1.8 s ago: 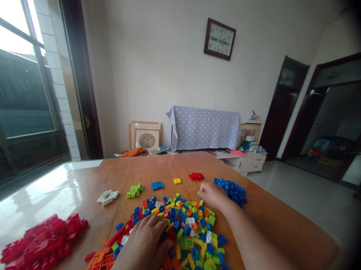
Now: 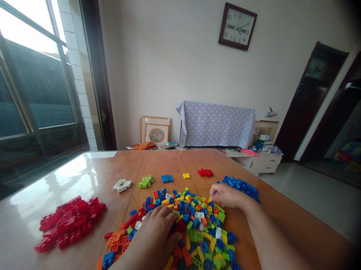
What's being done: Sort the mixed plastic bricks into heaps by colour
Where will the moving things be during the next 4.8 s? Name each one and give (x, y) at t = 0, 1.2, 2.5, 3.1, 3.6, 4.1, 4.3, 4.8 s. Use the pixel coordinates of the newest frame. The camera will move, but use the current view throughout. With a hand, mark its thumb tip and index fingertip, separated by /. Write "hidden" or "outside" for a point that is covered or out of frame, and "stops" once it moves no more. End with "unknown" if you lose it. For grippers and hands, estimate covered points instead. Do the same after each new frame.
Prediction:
right hand: (214, 199)/(213, 199) (221, 196)/(220, 197) (222, 219)/(218, 207) (224, 212)/(222, 204) (227, 208)/(223, 201) (220, 199)/(220, 199) (218, 200)/(218, 198) (214, 198)/(216, 196)

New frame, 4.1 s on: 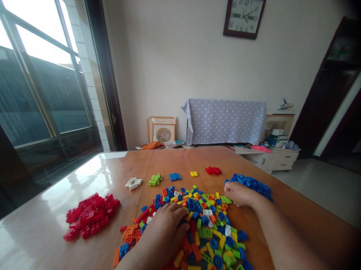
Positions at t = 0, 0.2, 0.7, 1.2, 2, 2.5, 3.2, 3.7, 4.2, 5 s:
small lime green brick: hidden hidden hidden hidden hidden hidden (209, 192) (187, 204) (181, 198) hidden
left hand: (188, 224)/(193, 216) (188, 224)/(192, 217) (187, 227)/(192, 218) (187, 228)/(191, 220) (188, 230)/(191, 221) (189, 232)/(191, 222) (189, 223)/(193, 207) (190, 221)/(190, 208) (186, 206)/(178, 197) (147, 194)/(150, 188)
right hand: (228, 196)/(229, 197) (226, 197)/(227, 196) (223, 196)/(225, 193) (223, 197)/(223, 192) (223, 199)/(222, 195) unknown

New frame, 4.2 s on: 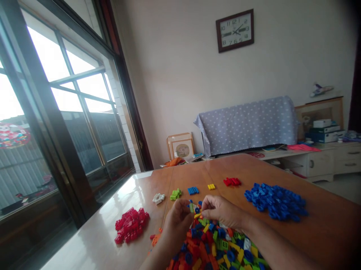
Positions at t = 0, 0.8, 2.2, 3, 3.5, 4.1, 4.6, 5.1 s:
small lime green brick: hidden hidden (206, 207) (175, 189) (174, 189) hidden hidden hidden
left hand: (196, 214)/(191, 207) (170, 206)/(171, 201) (209, 207)/(205, 208) (176, 190)/(175, 190) (175, 190)/(174, 191) (182, 192)/(181, 187) (181, 196)/(181, 190) (181, 193)/(181, 191)
right hand: (203, 215)/(205, 212) (215, 197)/(214, 197) (207, 202)/(207, 204) (214, 196)/(214, 200) (215, 195)/(215, 200) stops

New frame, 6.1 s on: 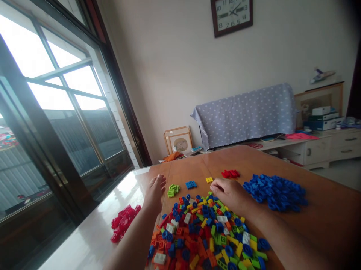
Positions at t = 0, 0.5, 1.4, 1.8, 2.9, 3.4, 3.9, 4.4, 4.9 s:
small lime green brick: hidden hidden (208, 207) (197, 214) hidden hidden hidden hidden hidden
left hand: (160, 175)/(164, 176) (172, 193)/(171, 190) (198, 213)/(198, 211) (199, 215)/(196, 210) (165, 201)/(168, 197) (173, 201)/(176, 200) (179, 195)/(181, 197) (218, 203)/(224, 198) (220, 203)/(221, 199)
right hand: (214, 187)/(215, 193) (226, 199)/(225, 201) (211, 211)/(209, 210) (199, 217)/(197, 214) (213, 191)/(213, 195) (214, 190)/(214, 194) (217, 185)/(217, 190) stops

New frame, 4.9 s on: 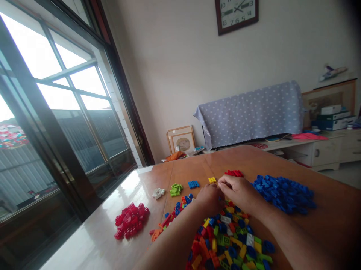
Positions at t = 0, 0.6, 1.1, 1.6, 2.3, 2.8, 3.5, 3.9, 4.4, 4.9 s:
small lime green brick: hidden hidden hidden hidden hidden hidden hidden (214, 223) (201, 212) (181, 198)
left hand: (224, 204)/(225, 200) (169, 187)/(168, 190) (170, 188)/(167, 188) (169, 192)/(170, 190) (184, 193)/(184, 191) (204, 227)/(207, 215) (192, 224)/(199, 226) (196, 227)/(201, 228) (200, 219)/(204, 217) (182, 200)/(183, 201)
right hand: (221, 184)/(220, 189) (221, 185)/(222, 190) (220, 184)/(221, 189) (221, 185)/(222, 190) (220, 224)/(215, 207) unknown

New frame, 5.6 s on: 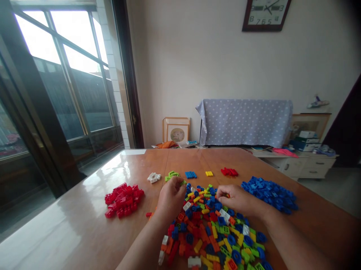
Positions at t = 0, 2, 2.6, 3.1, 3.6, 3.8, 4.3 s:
right hand: (222, 199)/(220, 201) (224, 187)/(224, 191) (229, 204)/(224, 204) (232, 205)/(229, 206) (223, 215)/(217, 209) (222, 209)/(221, 206) (226, 229)/(221, 221)

